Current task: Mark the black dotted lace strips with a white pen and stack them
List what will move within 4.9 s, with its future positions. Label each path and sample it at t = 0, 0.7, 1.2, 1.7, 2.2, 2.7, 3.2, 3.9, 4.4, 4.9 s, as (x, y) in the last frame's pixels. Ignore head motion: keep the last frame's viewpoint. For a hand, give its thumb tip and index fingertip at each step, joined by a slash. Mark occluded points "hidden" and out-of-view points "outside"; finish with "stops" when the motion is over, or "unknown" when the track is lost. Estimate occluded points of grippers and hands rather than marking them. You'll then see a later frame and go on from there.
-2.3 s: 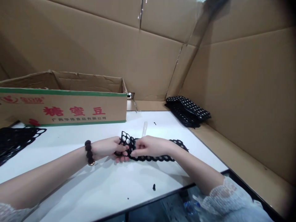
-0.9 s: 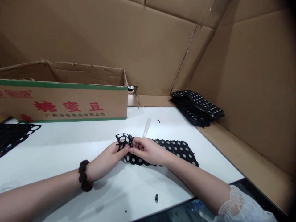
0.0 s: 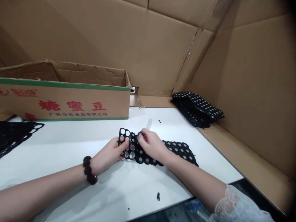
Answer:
black dotted lace strip: (155, 155) (159, 153) (159, 151) (152, 154) (157, 152) (152, 156) (148, 156) (149, 158) (154, 156) (155, 156)
small torn black lace scraps: hidden hidden hidden (152, 126) (152, 126) (153, 126) (153, 126) hidden hidden (134, 147)
left hand: (133, 141)/(128, 148) (133, 142)/(127, 152) (132, 141)/(128, 152) (126, 146)/(127, 144) (132, 142)/(129, 149) (129, 138)/(125, 146) (130, 144)/(126, 147) (129, 143)/(127, 144) (131, 143)/(128, 147) (131, 148)/(131, 150)
right hand: (142, 135)/(144, 140) (133, 147)/(135, 150) (136, 146)/(135, 145) (149, 129)/(149, 130) (133, 145)/(135, 147) (139, 138)/(138, 141) (150, 125)/(150, 131) (137, 139)/(138, 141) (133, 149)/(136, 149) (128, 155)/(136, 150)

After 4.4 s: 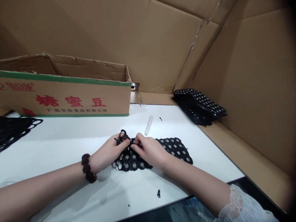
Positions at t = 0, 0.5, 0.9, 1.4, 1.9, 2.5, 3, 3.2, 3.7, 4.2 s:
black dotted lace strip: (155, 153) (155, 153) (148, 155) (151, 157) (151, 155) (139, 155) (152, 152) (151, 153) (144, 160) (148, 151)
small torn black lace scraps: hidden (134, 144) (147, 127) (156, 118) (166, 108) hidden hidden hidden hidden hidden
left hand: (132, 140)/(128, 145) (131, 145)/(131, 147) (127, 145)/(127, 145) (133, 143)/(128, 147) (132, 140)/(128, 146) (126, 155)/(127, 153) (127, 150)/(128, 155) (127, 147)/(122, 152) (117, 162)/(121, 159) (123, 149)/(124, 147)
right hand: (133, 146)/(137, 146) (128, 152)/(136, 147) (148, 129)/(146, 131) (133, 142)/(135, 145) (166, 102)/(163, 107) (118, 67)/(118, 75) (121, 160)/(133, 156) (130, 147)/(133, 150) (133, 139)/(139, 143) (131, 146)/(137, 151)

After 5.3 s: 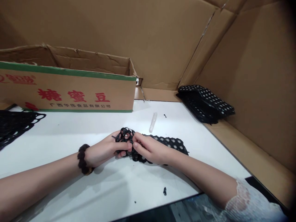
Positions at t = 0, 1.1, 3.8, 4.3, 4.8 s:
black dotted lace strip: (154, 146) (151, 149) (150, 146) (151, 144) (147, 145)
left hand: (132, 147)/(131, 145) (127, 142)/(125, 139) (125, 129)/(119, 138) (128, 130)/(127, 130) (130, 124)/(129, 126)
right hand: (135, 145)/(136, 147) (149, 121)/(150, 128) (125, 55)/(124, 61) (184, 197)/(177, 201) (134, 128)/(136, 126)

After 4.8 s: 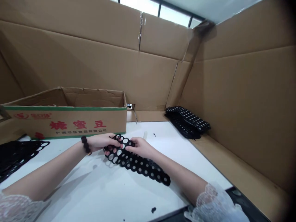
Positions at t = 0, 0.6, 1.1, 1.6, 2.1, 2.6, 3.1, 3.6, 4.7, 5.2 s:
black dotted lace strip: (136, 163) (135, 165) (132, 164) (132, 164) (132, 162) (130, 161) (129, 164) (131, 161) (132, 158) (127, 155)
small torn black lace scraps: hidden hidden hidden hidden hidden hidden hidden (134, 141) (142, 136) (140, 138)
left hand: (121, 144)/(121, 147) (126, 147)/(123, 153) (126, 150)/(126, 156) (127, 148)/(127, 155) (126, 148)/(123, 155) (127, 148)/(123, 154) (126, 148)/(123, 156) (127, 152)/(123, 158) (129, 158)/(125, 160) (127, 156)/(126, 157)
right hand: (125, 147)/(127, 146) (126, 153)/(131, 145) (127, 148)/(131, 152) (126, 148)/(131, 151) (133, 139)/(134, 147) (131, 145)/(133, 151) (128, 148)/(129, 155) (138, 140)/(138, 146) (141, 134)/(141, 140) (128, 153)/(128, 160)

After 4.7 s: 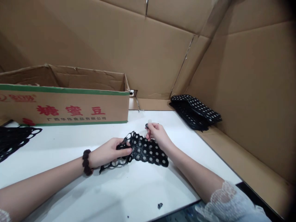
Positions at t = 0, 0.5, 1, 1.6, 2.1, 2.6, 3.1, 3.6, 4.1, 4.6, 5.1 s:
black dotted lace strip: (136, 150) (130, 146) (134, 146) (134, 142) (133, 142) (130, 147) (134, 143) (132, 149) (137, 149) (133, 154) (136, 150)
small torn black lace scraps: (147, 126) (145, 128) (143, 131) hidden hidden hidden hidden hidden (153, 122) (139, 138) (155, 119)
left hand: (133, 151)/(129, 152) (131, 149)/(130, 149) (125, 147)/(126, 144) (127, 144)/(127, 143) (125, 142)/(117, 145) (127, 144)/(124, 145) (124, 146)/(119, 146) (131, 140)/(131, 145) (127, 145)/(129, 144) (132, 142)/(133, 145) (127, 148)/(131, 144)
right hand: (146, 124)/(145, 130) (131, 145)/(131, 152) (142, 130)/(140, 134) (126, 148)/(131, 153) (139, 139)/(141, 143) (130, 144)/(131, 150) (137, 137)/(138, 141) (134, 137)/(135, 145) (150, 123)/(148, 126) (129, 140)/(135, 143) (152, 119)/(150, 125)

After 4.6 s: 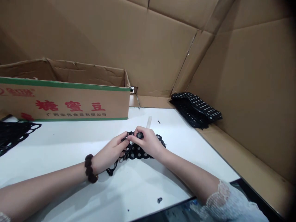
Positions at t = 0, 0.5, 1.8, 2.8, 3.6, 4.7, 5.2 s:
black dotted lace strip: (134, 150) (137, 147) (131, 147) (132, 147) (130, 146) (126, 149) (127, 145)
small torn black lace scraps: (140, 135) (156, 116) (137, 131) (148, 125) hidden hidden hidden
left hand: (133, 138)/(134, 141) (128, 145)/(132, 141) (129, 139)/(125, 145) (130, 140)/(126, 145) (131, 138)/(127, 144) (130, 155)/(128, 153) (128, 151)/(126, 151)
right hand: (130, 136)/(136, 139) (153, 116)/(151, 122) (139, 129)/(139, 133) (149, 124)/(148, 122) (141, 128)/(142, 131) (128, 147)/(135, 153) (136, 138)/(141, 143)

